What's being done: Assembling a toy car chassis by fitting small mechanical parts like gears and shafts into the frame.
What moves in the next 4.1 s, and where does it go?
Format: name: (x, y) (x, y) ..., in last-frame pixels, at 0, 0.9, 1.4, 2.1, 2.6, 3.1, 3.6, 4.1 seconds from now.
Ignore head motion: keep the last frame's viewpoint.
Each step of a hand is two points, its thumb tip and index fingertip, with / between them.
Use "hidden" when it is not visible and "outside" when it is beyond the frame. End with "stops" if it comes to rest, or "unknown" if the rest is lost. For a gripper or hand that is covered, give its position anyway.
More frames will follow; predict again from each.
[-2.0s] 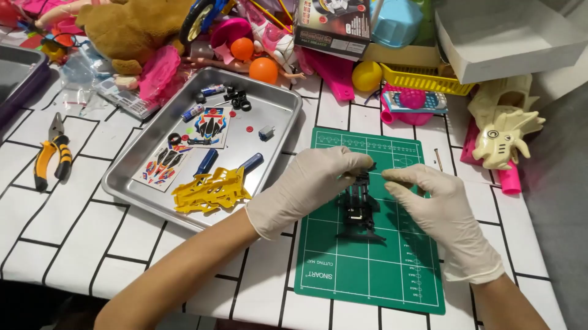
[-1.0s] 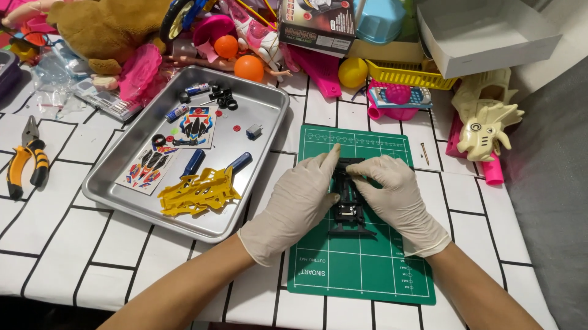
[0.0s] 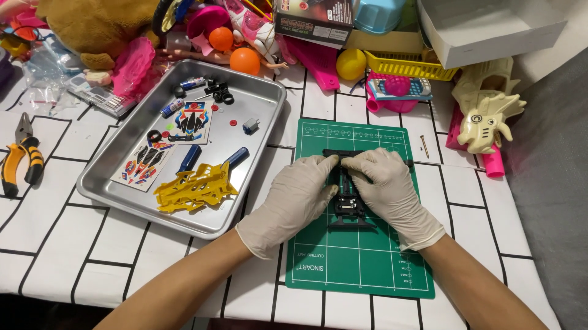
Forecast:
left hand: (334, 186)/(338, 157) (338, 187)/(341, 163) (339, 189)/(340, 163) (338, 187)/(341, 162) (326, 155)/(327, 152) (203, 83)/(204, 82) (190, 91)/(203, 93) (188, 95)/(196, 96)
right hand: (353, 164)/(344, 164) (355, 168)/(352, 162) (355, 167)/(352, 163) (354, 166)/(352, 164) (367, 164)/(365, 161) (409, 153)/(410, 144) (428, 147)/(429, 140) (424, 161)/(422, 151)

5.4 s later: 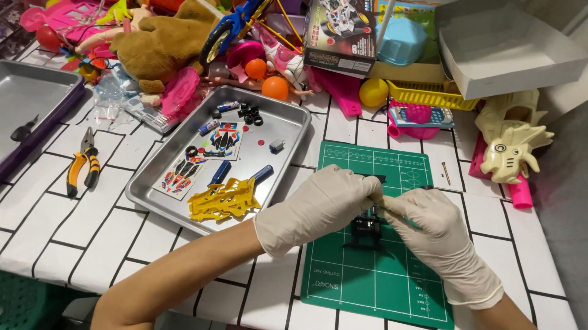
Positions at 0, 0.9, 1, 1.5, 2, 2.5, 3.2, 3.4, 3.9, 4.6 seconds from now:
small black wheel hub: hidden hidden hidden (372, 195) (365, 206) (364, 206) (366, 211) stops
left hand: (375, 198)/(372, 197) (246, 121)/(249, 111) (249, 116)/(254, 108) (375, 199)/(386, 183) (368, 206)/(375, 192) (369, 208)/(375, 195) (363, 218)/(371, 200) stops
right hand: (383, 210)/(379, 199) (399, 198)/(392, 191) (400, 196)/(392, 190) (403, 192)/(392, 190) (386, 205)/(375, 205) (387, 207)/(373, 205) (384, 224)/(376, 213) (385, 221)/(375, 219) (384, 219)/(372, 225) (381, 216)/(376, 213)

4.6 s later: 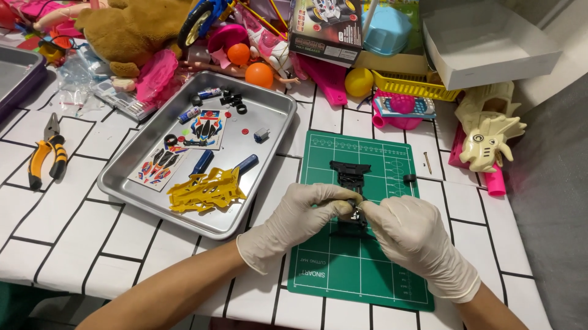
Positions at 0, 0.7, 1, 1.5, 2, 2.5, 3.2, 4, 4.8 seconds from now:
left hand: (350, 207)/(358, 195) (360, 212)/(362, 192) (352, 215)/(359, 198) (353, 220)/(359, 197) (360, 212)/(360, 185) (361, 215)/(363, 196) (353, 219)/(356, 199) (354, 221)/(357, 202) (361, 217)/(359, 183)
right hand: (369, 207)/(363, 204) (368, 212)/(357, 207) (368, 211)/(358, 213) (366, 214)/(361, 206) (368, 202)/(358, 204) (365, 208)/(356, 209) (363, 220)/(359, 210) (362, 222)/(357, 213) (366, 214)/(362, 210)

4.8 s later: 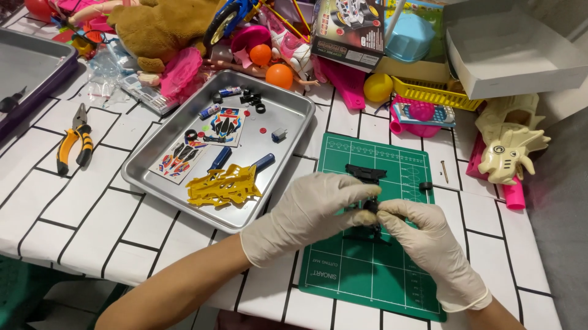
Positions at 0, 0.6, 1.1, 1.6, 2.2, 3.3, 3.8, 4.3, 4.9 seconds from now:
small black wheel hub: (370, 206) (377, 203) (377, 202) (385, 204) (382, 209) (379, 216) stops
black rubber tire: (260, 108) (263, 110) (305, 139) (384, 196) (383, 206) (380, 215) stops
left hand: (378, 220)/(376, 187) (252, 114)/(262, 107) (274, 103)/(271, 104) (382, 203)/(392, 172) (378, 212)/(385, 187) (377, 219)/(386, 200) (377, 225)/(383, 203) (381, 226)/(386, 200) (381, 229)/(384, 202)
right hand: (381, 218)/(376, 214) (383, 215)/(373, 211) (383, 212)/(375, 208) (391, 209)/(384, 206) (392, 209)/(384, 210) (386, 216)/(382, 222) (384, 217)/(384, 225) (385, 215)/(381, 222) (385, 215)/(385, 226)

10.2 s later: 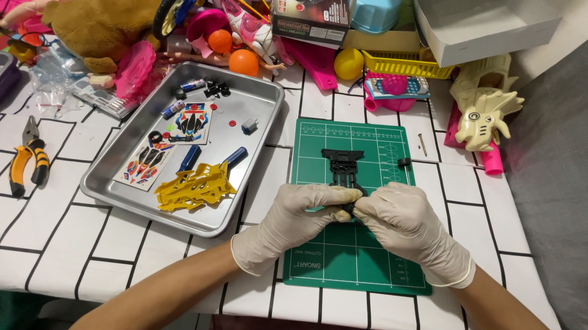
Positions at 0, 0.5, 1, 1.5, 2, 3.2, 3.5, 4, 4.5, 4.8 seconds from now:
thin metal axle: hidden hidden hidden hidden (363, 183) (412, 143) (408, 144) (405, 137) stops
small black wheel hub: (348, 208) (347, 209) (349, 202) (351, 194) (339, 181) (398, 147) (396, 152) stops
black rubber tire: (347, 208) (346, 209) (348, 202) (351, 194) (339, 181) (398, 147) (396, 152) stops
left hand: (357, 214)/(356, 193) (359, 216)/(359, 195) (359, 212)/(359, 189) (353, 199)/(351, 177) (344, 188)/(341, 166) (344, 197)/(351, 178) stops
right hand: (354, 203)/(355, 215) (352, 201)/(357, 217) (353, 198)/(357, 210) (361, 192)/(360, 192) (379, 181)/(377, 177) (425, 136)/(430, 129) (417, 137)/(420, 128) (418, 172)/(401, 167) (408, 176)/(398, 176) (413, 166)/(403, 157)

